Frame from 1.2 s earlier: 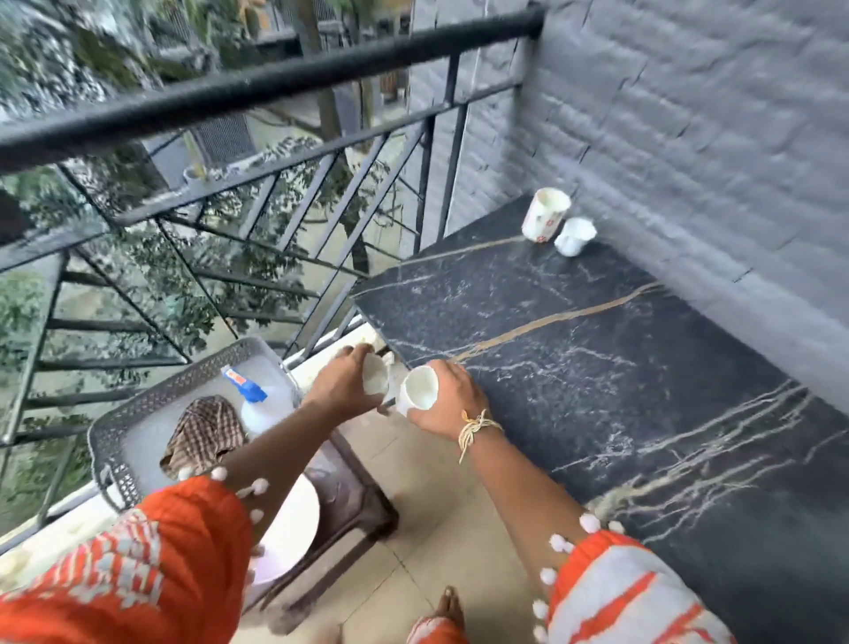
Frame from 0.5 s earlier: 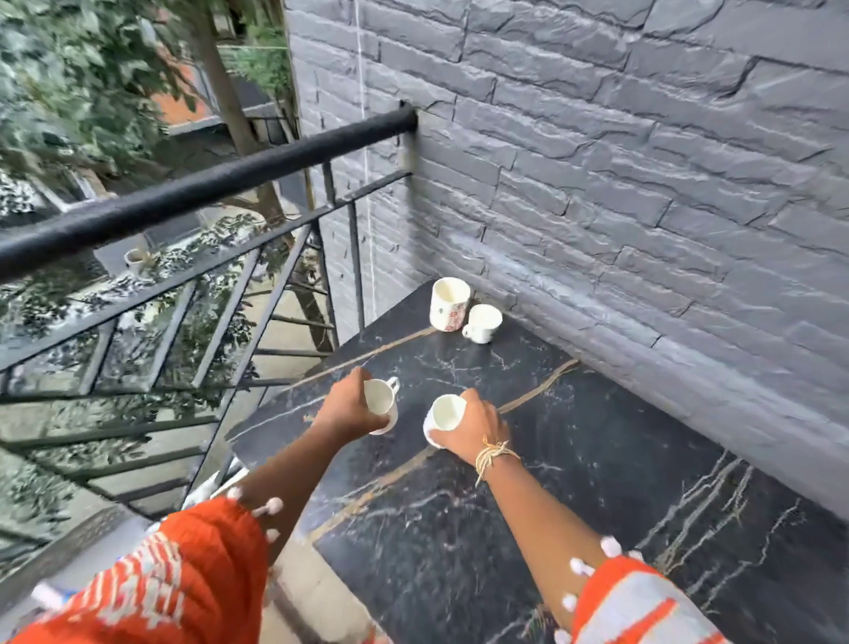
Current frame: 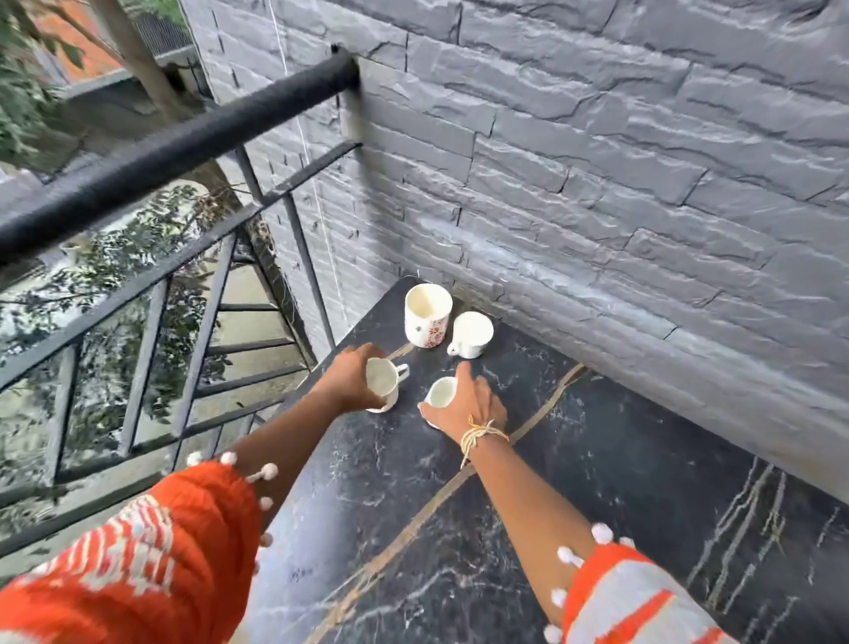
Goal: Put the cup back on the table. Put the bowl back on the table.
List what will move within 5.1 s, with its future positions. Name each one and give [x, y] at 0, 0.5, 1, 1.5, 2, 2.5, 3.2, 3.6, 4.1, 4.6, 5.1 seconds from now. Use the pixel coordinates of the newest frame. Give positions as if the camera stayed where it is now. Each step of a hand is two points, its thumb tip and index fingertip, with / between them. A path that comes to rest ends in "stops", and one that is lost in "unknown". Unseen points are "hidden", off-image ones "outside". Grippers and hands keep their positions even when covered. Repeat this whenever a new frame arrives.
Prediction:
small white cup: [381, 382] [392, 362] [387, 345] [392, 350] stops
small white cup: [442, 398] [442, 388] [440, 384] [432, 384] [428, 385] [436, 380] stops
left hand: [388, 402]/[380, 357] [379, 376]/[403, 341] [414, 367]/[371, 328] [388, 374]/[380, 328] [395, 372]/[384, 325] [400, 387]/[365, 332] [394, 513]/[356, 478] outside/[327, 637] outside outside outside
right hand: [420, 405]/[459, 370] [424, 383]/[458, 371] [466, 385]/[463, 378] [440, 416]/[439, 364] [427, 408]/[439, 371] [431, 410]/[466, 378] [422, 564]/[446, 505] outside outside outside outside

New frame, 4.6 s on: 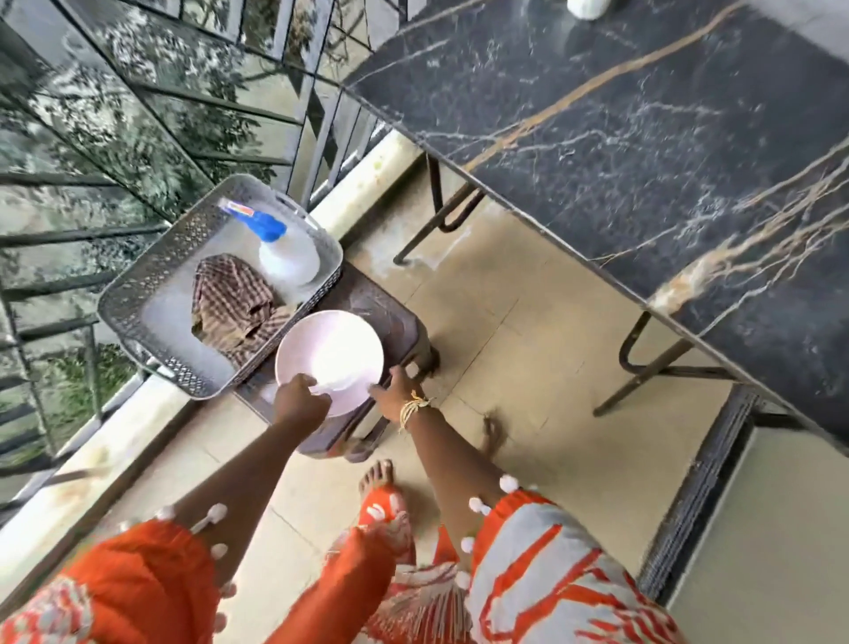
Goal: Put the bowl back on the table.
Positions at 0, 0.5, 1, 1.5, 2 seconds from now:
pale pink bowl: [329, 361] [363, 305] [510, 95] [528, 40] [513, 20]
left hand: [322, 397]/[312, 384] [336, 355]/[346, 334] [445, 163]/[443, 118] [468, 101]/[453, 68] [461, 72]/[459, 57]
right hand: [364, 387]/[387, 376] [408, 320]/[407, 314] [545, 139]/[545, 132] [551, 83]/[553, 89] [537, 69]/[536, 81]

